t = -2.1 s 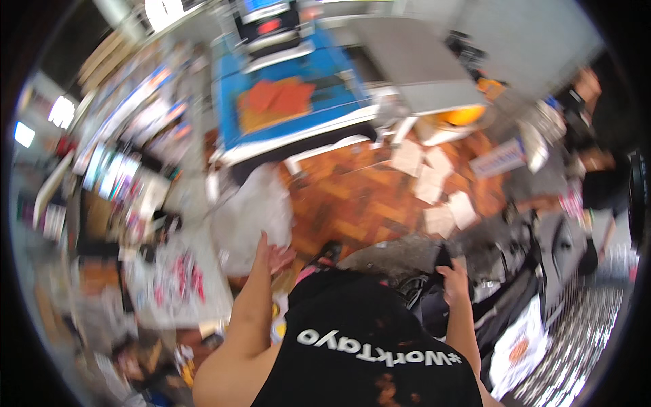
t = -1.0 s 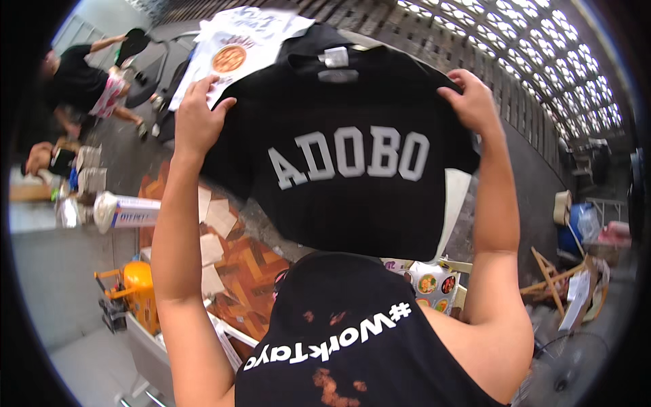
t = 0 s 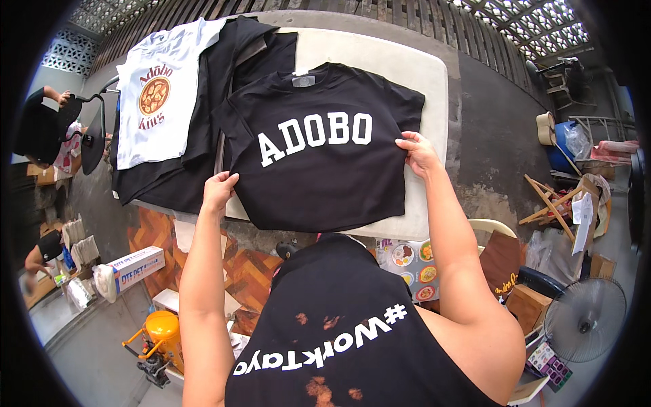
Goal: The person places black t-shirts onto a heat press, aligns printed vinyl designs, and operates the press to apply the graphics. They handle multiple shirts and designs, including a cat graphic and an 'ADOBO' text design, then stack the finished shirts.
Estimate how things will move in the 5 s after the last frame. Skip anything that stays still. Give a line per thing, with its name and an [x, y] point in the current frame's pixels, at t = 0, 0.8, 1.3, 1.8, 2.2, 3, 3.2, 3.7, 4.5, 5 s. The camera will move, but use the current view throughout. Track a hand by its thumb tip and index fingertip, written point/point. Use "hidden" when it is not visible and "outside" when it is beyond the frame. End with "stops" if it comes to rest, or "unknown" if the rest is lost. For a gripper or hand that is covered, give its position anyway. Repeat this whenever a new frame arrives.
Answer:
black ADOBO t-shirt: [320, 151] [321, 149] [321, 68] [338, 145] [333, 147] stops
left hand: [237, 174]/[239, 175] [228, 172]/[230, 172] [169, 92]/[176, 87] [245, 188]/[244, 189] [241, 190]/[242, 192] [242, 190]/[241, 192] [243, 191]/[243, 194] [245, 192]/[239, 192] [270, 211]/[253, 186] [235, 232]/[225, 218]
right hand: [396, 139]/[399, 135] [401, 137]/[402, 130] [465, 65]/[465, 63] [415, 176]/[416, 172] [414, 176]/[414, 180] [407, 183]/[414, 186] [409, 179]/[415, 182] [415, 180]/[421, 183] [378, 204]/[397, 181] [403, 149]/[405, 137]

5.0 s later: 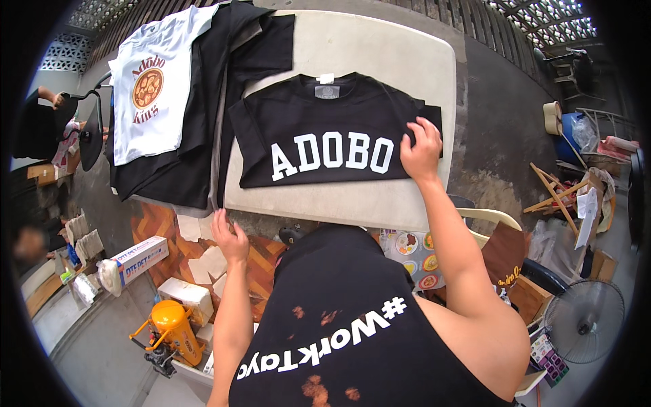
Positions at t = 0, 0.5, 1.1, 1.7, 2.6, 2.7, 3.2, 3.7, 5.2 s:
black ADOBO t-shirt: [331, 135] [331, 134] [225, 288] [225, 371] [222, 376] [224, 381] [225, 390] [223, 399] outside
left hand: [234, 223]/[223, 209] [271, 272]/[270, 271] [225, 302]/[220, 303] [271, 399]/[265, 400] outside outside [232, 406]/outside outside outside
right hand: [408, 137]/[411, 125] [381, 87]/[383, 82] [216, 320]/[209, 314] [169, 341]/[169, 347] [193, 389]/[193, 387] [195, 395]/[196, 393] [228, 405]/[226, 406] [200, 388]/[194, 387] outside

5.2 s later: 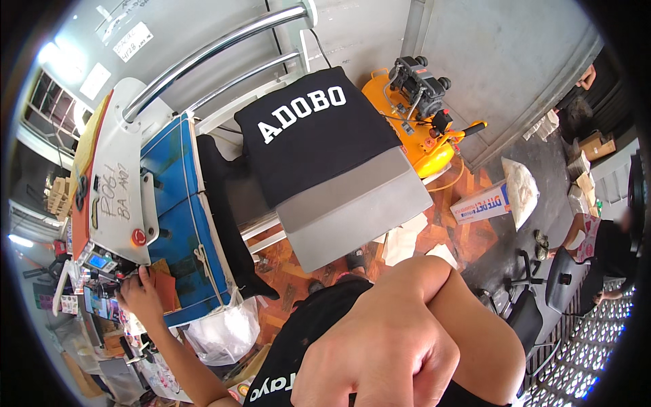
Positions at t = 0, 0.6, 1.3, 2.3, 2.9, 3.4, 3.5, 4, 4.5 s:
sliding heat press head with blue platen: [151, 203] [155, 199] [217, 178] [328, 123] [311, 124] [318, 122] stops
black Noodles cat t-shirt: [226, 219] [226, 219] [226, 219] [226, 219] [226, 219] [226, 219] [226, 219] [183, 240] [79, 361]
left hand: [142, 269]/[131, 273] [162, 267]/[142, 264] [202, 291]/[197, 281] [227, 301]/[220, 282] [226, 290]/[222, 277] [227, 289]/[224, 277] [223, 293]/[220, 278] [172, 282]/[155, 264] [115, 302]/[118, 284]

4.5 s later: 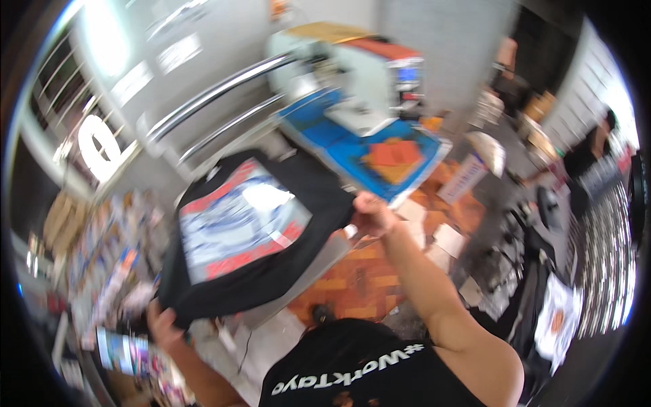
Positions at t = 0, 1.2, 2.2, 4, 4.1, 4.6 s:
black Noodles cat t-shirt: [249, 226] outside hidden outside stops
Filipino food transfer sheet: hidden outside outside outside [284, 404] [319, 392]
left hand: [169, 313]/[169, 291] [501, 356]/[498, 354] [312, 391]/[312, 387] outside outside outside/[348, 404]
right hand: [355, 202]/[358, 205] outside [395, 301]/[399, 303] [325, 307]/[330, 301] [334, 303]/[338, 297] [318, 395]/[301, 399]

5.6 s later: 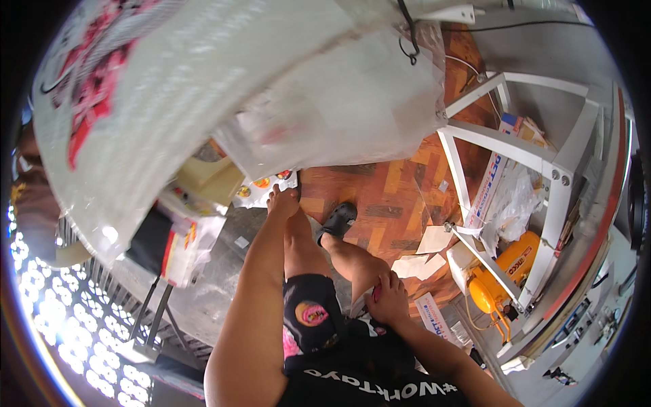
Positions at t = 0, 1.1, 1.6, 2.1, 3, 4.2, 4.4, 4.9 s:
Filipino food transfer sheet: [264, 186] [190, 102] [123, 67] hidden hidden hidden hidden hidden
plain black t-shirt: [151, 239] [132, 214] [141, 208] [147, 187] outside [409, 376] [399, 370] [423, 344]
beige paper insert: hidden hidden hidden hidden hidden [387, 278] [386, 281] [382, 297]
left hand: [294, 202]/[292, 196] [149, 248]/[139, 255] [160, 247]/[160, 257] [170, 223]/[175, 234] outside [417, 373]/[420, 362] [422, 367]/[424, 356] [433, 374]/[439, 367]

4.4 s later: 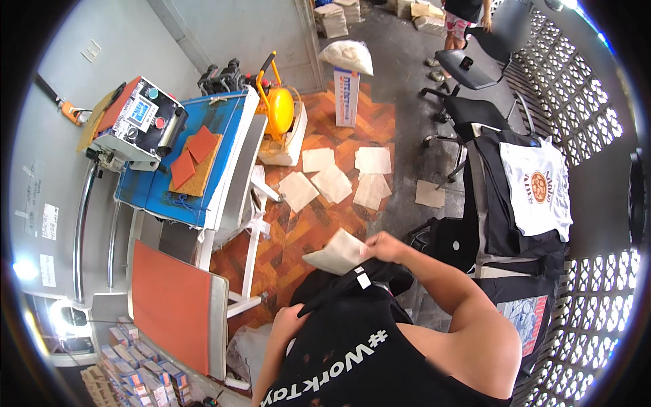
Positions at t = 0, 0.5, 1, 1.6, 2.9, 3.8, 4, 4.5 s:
plain black t-shirt: [341, 287] [315, 283] [222, 352] [176, 360] [199, 316] [166, 326] [166, 326] [181, 324]
beige paper insert: [336, 253] [366, 192] [366, 192] hidden hidden hidden hidden hidden
small red rubber pad: [182, 170] [182, 170] [182, 170] [182, 170] [182, 170] [167, 259] [184, 334] [155, 298]
left hand: [311, 314]/[307, 312] [305, 309]/[301, 303] [214, 386]/[208, 385] outside [212, 381]/[216, 376] [175, 355]/[174, 352] [178, 337]/[175, 334] [152, 303]/[151, 299]
right hand: [357, 253]/[361, 254] [344, 287]/[332, 283] [251, 338]/[246, 324] [199, 269]/[189, 260] [218, 249]/[229, 249] [173, 262]/[168, 257] [182, 327]/[179, 325] [166, 298]/[163, 294]

